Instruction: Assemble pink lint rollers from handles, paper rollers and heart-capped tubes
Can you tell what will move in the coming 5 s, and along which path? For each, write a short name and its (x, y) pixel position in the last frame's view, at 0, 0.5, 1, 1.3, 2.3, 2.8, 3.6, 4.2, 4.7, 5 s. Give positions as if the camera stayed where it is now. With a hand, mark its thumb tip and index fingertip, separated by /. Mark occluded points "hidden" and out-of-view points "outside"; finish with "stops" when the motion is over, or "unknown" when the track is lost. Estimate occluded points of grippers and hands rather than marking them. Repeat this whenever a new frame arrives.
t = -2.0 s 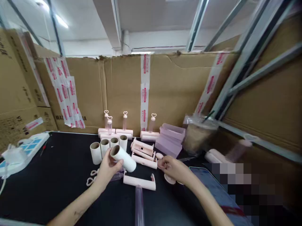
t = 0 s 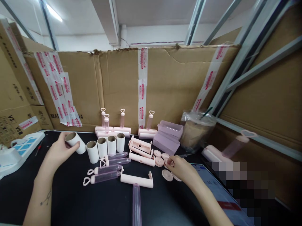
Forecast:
white paper roll: (76, 143) (83, 150) stops
pink roller frame: (137, 180) (137, 180) (137, 180) (138, 180) (128, 165) (133, 186) (124, 184) (135, 189) stops
heart-capped translucent handle: (136, 205) (136, 205) (136, 204) (129, 205) (115, 171) (117, 182) (117, 184) stops
clear-handled screwdriver: (183, 156) (183, 156) (176, 158) (174, 157) (161, 154) (157, 169) (167, 170) (162, 172) (159, 172) (158, 172)
left hand: (80, 142)/(72, 137) (79, 153)/(73, 139) (143, 223)/(145, 197) (139, 219)/(136, 200) (122, 175)/(125, 163) (130, 187)/(128, 182) (128, 200)/(127, 162) (131, 197)/(132, 174) (132, 196)/(135, 187) (132, 196)/(135, 186)
right hand: (167, 163)/(168, 165) (149, 165)/(148, 168) (182, 155)/(178, 154) (183, 157)/(176, 154) (167, 150)/(162, 145) (168, 162)/(159, 162) (172, 163)/(170, 163) (165, 166)/(163, 166) (163, 167)/(161, 167) (161, 166)/(160, 168)

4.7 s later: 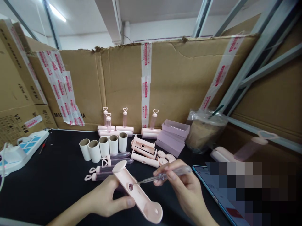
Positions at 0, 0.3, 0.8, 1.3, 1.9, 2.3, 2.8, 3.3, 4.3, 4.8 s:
pink roller frame: (136, 191) (136, 194) (134, 191) (133, 191) (134, 183) (134, 179) (147, 170) (148, 138) (144, 144) (144, 144)
heart-capped translucent handle: (119, 188) (118, 188) (117, 188) (117, 187) (116, 185) (118, 183) (122, 186) (116, 181) (113, 184) hidden
clear-handled screwdriver: (163, 176) (162, 176) (156, 173) (155, 173) (152, 172) (157, 178) (164, 185) hidden hidden hidden
left hand: (133, 200)/(137, 190) (134, 200)/(137, 188) (132, 198)/(134, 190) (132, 196)/(133, 187) (133, 191)/(135, 181) (134, 186)/(135, 178) (125, 192)/(133, 183) (116, 181)/(128, 178) (121, 189)/(130, 171) (125, 176)/(129, 169)
right hand: (167, 170)/(166, 170) (165, 169)/(164, 171) (160, 167)/(160, 171) (159, 168)/(158, 171) (155, 166)/(155, 169) (149, 195)/(146, 185) (150, 178)/(149, 176) (156, 142)/(155, 140) (184, 146)/(181, 146) (185, 157)/(183, 159)

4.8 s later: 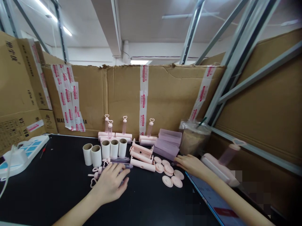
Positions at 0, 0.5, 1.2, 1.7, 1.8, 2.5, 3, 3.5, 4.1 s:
pink roller frame: (148, 139) (148, 139) (145, 128) (137, 158) (131, 157) (138, 196) (135, 189) stops
heart-capped translucent handle: (150, 128) (151, 128) (164, 122) (139, 191) (132, 189) (121, 202) (114, 195) (113, 196) (113, 198)
translucent purple roller cover: hidden hidden (145, 124) (136, 147) (131, 147) (153, 193) (176, 147) (171, 136) (146, 139)
white paper roll: hidden hidden hidden (136, 148) (131, 148) (151, 195) (143, 182) stops
left hand: (126, 177)/(130, 171) (125, 176)/(129, 171) (131, 176)/(135, 175) (128, 158)/(136, 162) (125, 156)/(129, 159) (140, 190)/(143, 184) (129, 173)/(133, 170) stops
right hand: (178, 162)/(176, 164) (152, 129)/(156, 127) (158, 122)/(159, 121) (137, 192)/(131, 189) (138, 195)/(127, 190) (150, 176)/(145, 155) (187, 137)/(179, 131) (177, 143)/(181, 141) (149, 137)/(149, 134)

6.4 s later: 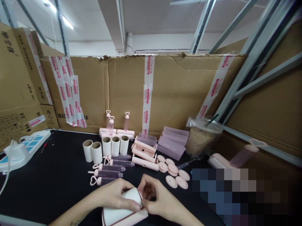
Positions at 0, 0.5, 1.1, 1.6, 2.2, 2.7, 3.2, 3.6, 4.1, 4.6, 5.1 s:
pink roller frame: (130, 219) (132, 222) (132, 216) (135, 213) (141, 215) (139, 214) (140, 218) (144, 221) (136, 213) (147, 180) (143, 184)
heart-capped translucent handle: hidden hidden hidden hidden hidden hidden hidden hidden (142, 224) (148, 207) (143, 215)
white paper roll: (122, 208) (123, 209) (121, 205) (122, 203) (130, 199) (128, 201) (126, 204) (128, 206) (114, 178) (114, 166) (116, 165)
round pink end cap: hidden hidden hidden hidden hidden hidden hidden hidden (122, 158) (117, 152) (120, 152)
left hand: (140, 213)/(138, 203) (141, 214)/(137, 206) (134, 217)/(133, 191) (138, 213)/(131, 194) (141, 210)/(139, 195) (142, 209)/(136, 206) (144, 194)/(140, 200) (144, 196)/(140, 204) (124, 159)/(127, 165) (120, 158)/(117, 150) (122, 160)/(119, 150)
right hand: (145, 206)/(141, 195) (144, 208)/(143, 201) (139, 202)/(134, 191) (142, 202)/(139, 194) (144, 201)/(142, 191) (143, 202)/(143, 194) (149, 199)/(146, 193) (151, 204)/(148, 199) (155, 191)/(151, 191) (160, 173)/(159, 176) (137, 187)/(132, 183)

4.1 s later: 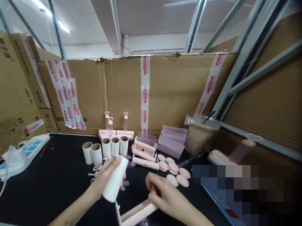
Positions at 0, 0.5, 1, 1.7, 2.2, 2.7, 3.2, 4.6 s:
pink roller frame: (138, 213) (149, 180) (144, 183) stops
heart-capped translucent handle: (144, 223) (149, 207) (144, 214) stops
white paper roll: (115, 179) (114, 167) (116, 166) (116, 163) (122, 169) (131, 183) (134, 185) (78, 161)
round pink end cap: (108, 198) (105, 200) (105, 200) (124, 208) (183, 189) stops
round pink end cap: (122, 159) (117, 153) (120, 153) (121, 158) (128, 166) (139, 183) (142, 186) (192, 189)
left hand: (124, 160)/(127, 165) (120, 159)/(117, 151) (122, 161)/(119, 151) (121, 164)/(119, 151) (126, 173)/(127, 159) (131, 188)/(139, 173) (133, 187)/(141, 176) (81, 156)/(76, 150)
right hand: (157, 191)/(152, 191) (161, 172)/(160, 175) (138, 187)/(133, 184) (129, 216)/(124, 198) (185, 194)/(188, 197) (142, 189)/(138, 176) (148, 194)/(141, 179) (182, 182)/(179, 178)

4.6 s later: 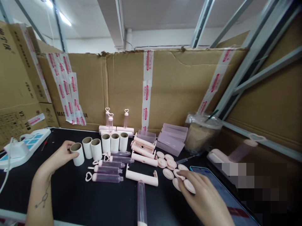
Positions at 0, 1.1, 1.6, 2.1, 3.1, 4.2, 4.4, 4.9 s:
clear-handled screwdriver: (184, 161) hidden (199, 156) (174, 168) (199, 169) (175, 172) (176, 172) (172, 172)
pink roller frame: (142, 178) (155, 187) (147, 179) (149, 183) (148, 191) (146, 192) (145, 191) (144, 190)
heart-capped translucent handle: (142, 205) (138, 193) (127, 179) (132, 186) (136, 187) (132, 188) (131, 187) (130, 184)
left hand: (81, 150)/(76, 144) (139, 193)/(141, 188) (141, 185)/(143, 165) (142, 196)/(145, 185) (148, 197)/(145, 175) (147, 203)/(147, 188) (147, 202)/(147, 187) (145, 198)/(143, 184)
right hand: (179, 179)/(176, 175) (189, 156)/(185, 158) (195, 151)/(189, 149) (175, 161)/(169, 166) (193, 166)/(192, 167) (174, 170)/(172, 171) (175, 171)/(173, 171) (171, 169)/(169, 170)

